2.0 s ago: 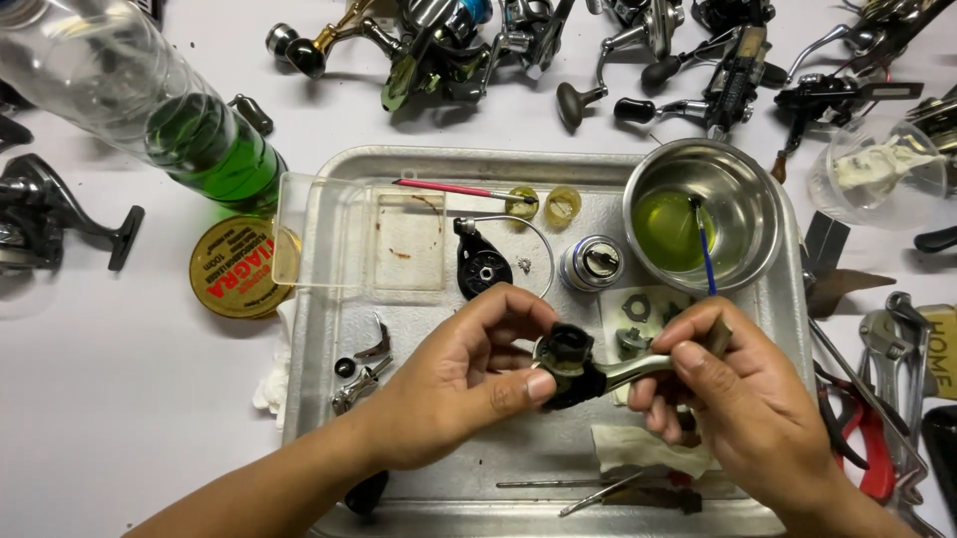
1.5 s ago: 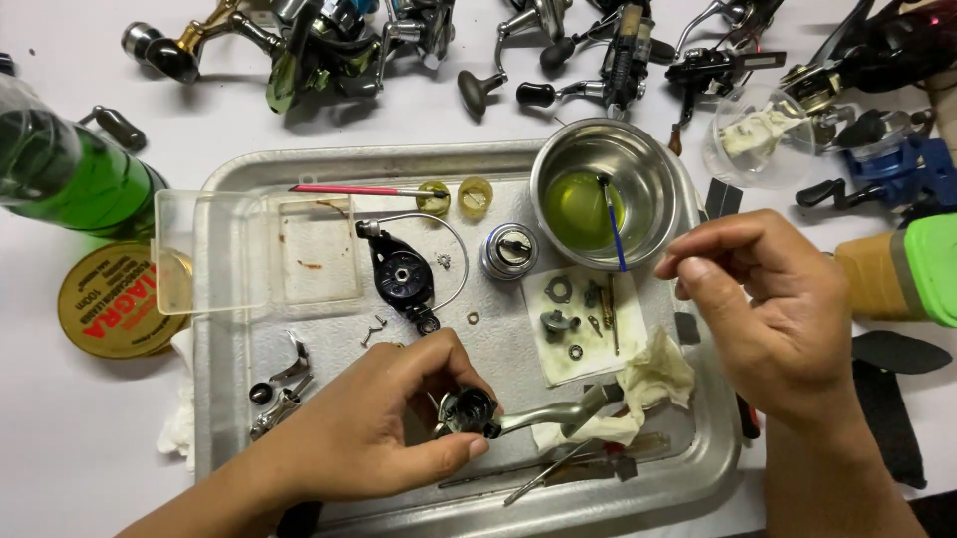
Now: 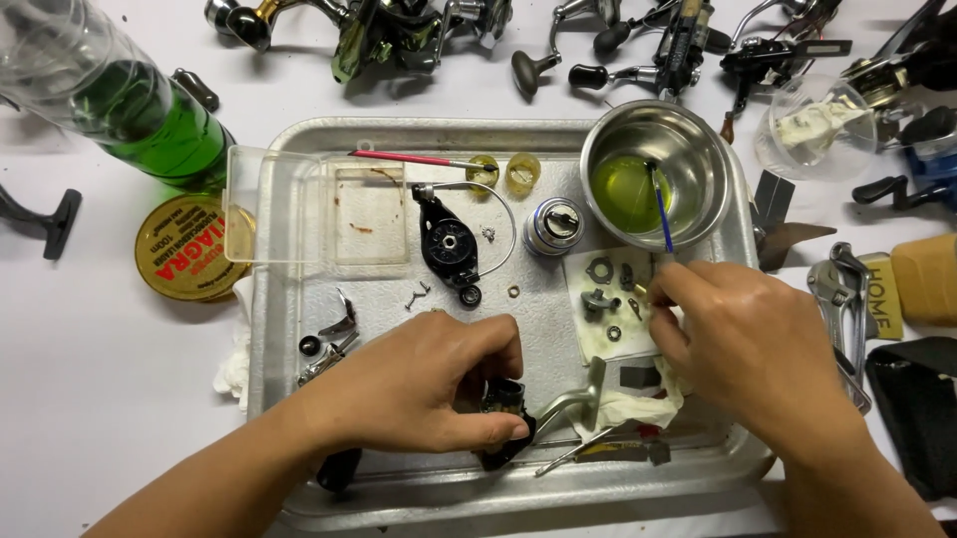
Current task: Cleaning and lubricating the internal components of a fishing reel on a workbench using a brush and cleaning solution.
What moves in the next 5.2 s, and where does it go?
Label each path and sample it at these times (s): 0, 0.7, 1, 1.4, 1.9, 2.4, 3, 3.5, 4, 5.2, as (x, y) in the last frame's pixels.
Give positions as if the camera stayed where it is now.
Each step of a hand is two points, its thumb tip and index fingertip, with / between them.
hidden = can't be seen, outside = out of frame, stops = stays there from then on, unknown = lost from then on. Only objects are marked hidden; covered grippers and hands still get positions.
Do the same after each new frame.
black reel body with silver foot: (511, 424) (508, 406) stops
brass pinion gear shaft: (640, 290) (601, 327) (562, 373) (512, 363) (486, 383) (480, 370) (478, 363) (485, 343) (505, 347) (518, 358)
pink-handled brush: (419, 160) (419, 160) (419, 160) (419, 160) (406, 158) (408, 110) (475, 132) (755, 155) (685, 328) (644, 353)
left hand: (523, 432)/(504, 382) (511, 407)/(497, 373) (537, 418)/(544, 361) (520, 377)/(526, 356) (504, 371)/(514, 354) (505, 360)/(504, 352) (503, 344)/(496, 348) (494, 323)/(501, 333) (507, 326)/(509, 336) (512, 339)/(529, 341)
right hand: (657, 306)/(672, 307) (631, 350)/(629, 338) (597, 387)/(611, 371) (559, 374)/(575, 349) (425, 162)/(422, 149) (405, 137)/(381, 103) (461, 153)/(463, 133) (702, 164)/(764, 137) (672, 332)/(711, 313) (626, 362)/(666, 344)

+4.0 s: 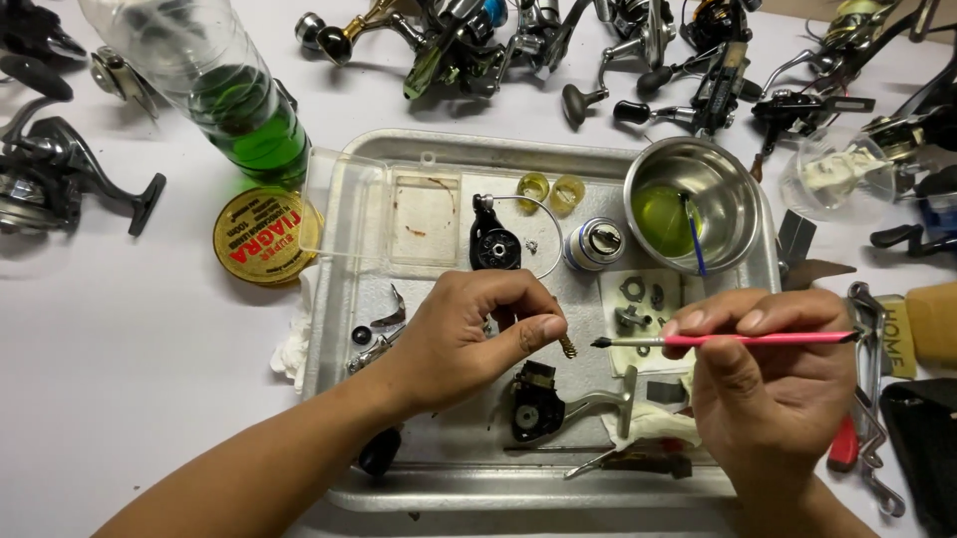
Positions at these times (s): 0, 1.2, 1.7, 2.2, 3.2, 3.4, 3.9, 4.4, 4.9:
brass pinion gear shaft: (565, 342) (573, 355) (574, 356) (572, 364) (580, 364) (581, 365) (579, 375) stops
pink-handled brush: (725, 339) (686, 360) (704, 365) (691, 360) (700, 368) (712, 366) (704, 374) (707, 375) (695, 353)
left hand: (565, 324)/(561, 336) (565, 339)/(578, 342) (569, 341)/(580, 338) (567, 344)/(578, 335) (573, 350)/(577, 332) (570, 350)/(565, 332) (570, 362)/(571, 350) stops
right hand: (716, 341)/(752, 326) (672, 366)/(709, 352) (689, 375)/(732, 353) (676, 367)/(714, 353) (685, 370)/(724, 360) (697, 369)/(740, 358) (692, 374)/(722, 371) (700, 381)/(731, 374) (698, 362)/(721, 352)

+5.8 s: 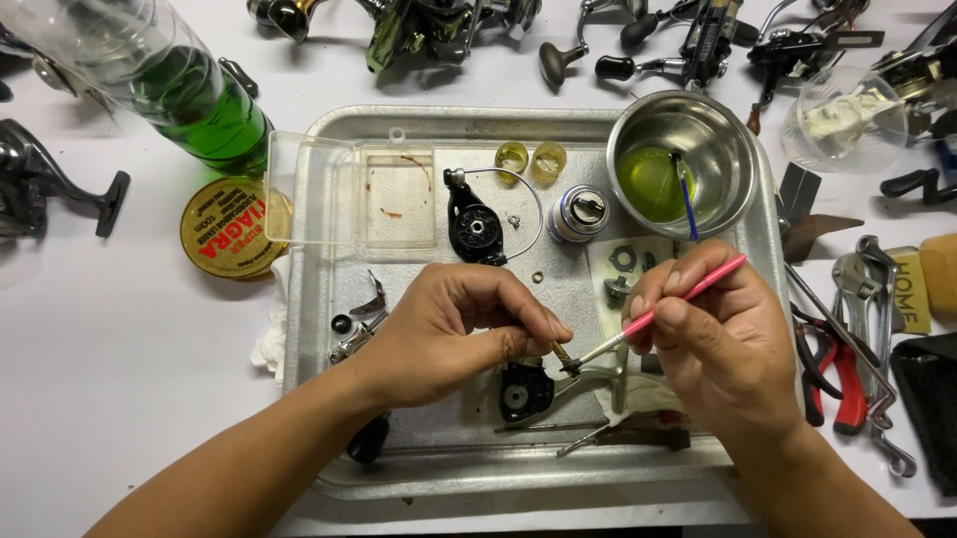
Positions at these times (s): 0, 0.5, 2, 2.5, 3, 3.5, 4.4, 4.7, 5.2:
pink-handled brush: (658, 311) (668, 315) (670, 329) (664, 332) (678, 337) (691, 337) (683, 320) (692, 314) (677, 318)
left hand: (544, 342)/(548, 338) (546, 345)/(552, 335) (546, 339)/(538, 323) (540, 339)/(533, 320) (541, 341)/(526, 322) (542, 342)/(525, 327) (545, 344)/(520, 326) (543, 339)/(516, 321) (545, 344)/(519, 329)
right hand: (663, 308)/(676, 294) (667, 308)/(689, 299) (657, 334)/(685, 318) (653, 335)/(681, 320) (667, 340)/(696, 331) (681, 344)/(711, 331) (673, 315)/(701, 310) (691, 314)/(716, 302) (671, 316)/(701, 307)

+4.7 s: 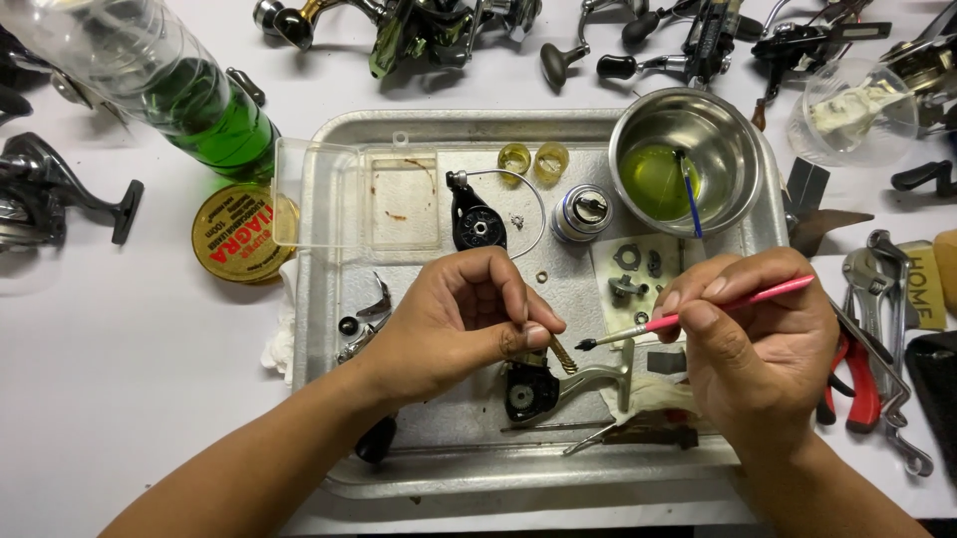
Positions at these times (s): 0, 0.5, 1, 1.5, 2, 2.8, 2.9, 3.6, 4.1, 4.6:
pink-handled brush: (694, 311) (679, 314) (675, 318) (661, 323) (687, 331) (674, 338) (686, 326) (687, 327) (676, 323) (665, 321)
right hand: (693, 311)/(718, 298) (673, 313)/(702, 303) (682, 320)/(702, 298) (668, 323)/(687, 304) (672, 333)/(704, 324) (657, 338)/(694, 332) (668, 325)/(707, 318) (671, 326)/(704, 320) (680, 320)/(701, 298) (675, 324)/(696, 295)

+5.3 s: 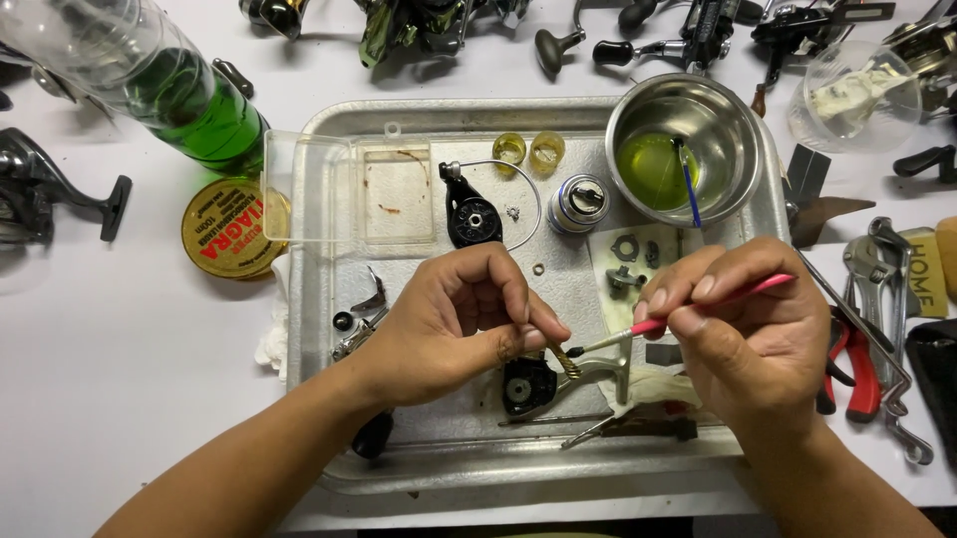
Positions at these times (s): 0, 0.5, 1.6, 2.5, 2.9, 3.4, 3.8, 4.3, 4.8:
brass pinion gear shaft: (562, 359) (559, 356) (546, 367) (520, 383) (522, 380) (536, 348) (544, 324) (542, 317) (553, 330)
pink-handled brush: (680, 315) (689, 346) (745, 191) (433, 139) (446, 139) stops
left hand: (543, 336)/(516, 322) (550, 339)/(518, 315) (517, 357)/(528, 358) (518, 371)/(518, 358) (517, 364)/(514, 351) (532, 342)/(519, 330) (531, 322)/(517, 314) (527, 313)/(505, 302) (540, 325)/(513, 320)
right hand: (681, 314)/(707, 297) (670, 350)/(708, 340) (727, 208)/(758, 176) (435, 142)/(423, 136) (461, 107)/(455, 96) (642, 103)/(656, 98) (778, 285)/(786, 272) (686, 323)/(688, 318) (612, 340)/(611, 327)

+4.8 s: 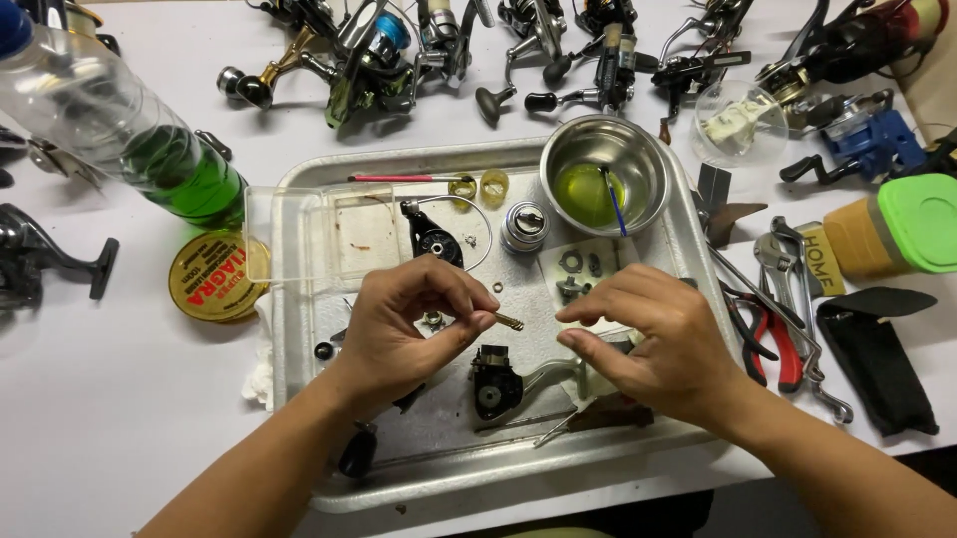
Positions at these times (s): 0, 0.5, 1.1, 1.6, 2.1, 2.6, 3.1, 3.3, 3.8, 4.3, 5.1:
brass pinion gear shaft: (507, 321) (507, 315) (663, 220) (704, 209) (677, 225) (631, 263) (568, 317) (564, 314) (559, 319) (559, 320) (554, 325)
small metal ring bearing: (587, 313) (587, 313) (587, 313) (572, 310) (554, 307) (533, 302) (531, 309) (534, 313) (535, 319) (536, 319) (532, 327)
left hand: (495, 319)/(472, 316) (495, 314)/(464, 319) (566, 310)/(568, 309) (609, 328)/(584, 345) (625, 320)/(595, 339) (540, 302)/(526, 283) (532, 307)/(504, 290) (534, 316)/(508, 295) (538, 332)/(510, 301) (542, 334)/(511, 309) (549, 343)/(521, 323)
right hand: (560, 329)/(558, 319) (527, 330)/(531, 309) (695, 234)/(691, 234) (735, 223)/(725, 218) (698, 233)/(700, 230) (661, 278)/(657, 275) (586, 326)/(591, 316) (583, 322)/(588, 313) (577, 324)/(580, 312) (576, 326)/(579, 311) (572, 331)/(575, 316)

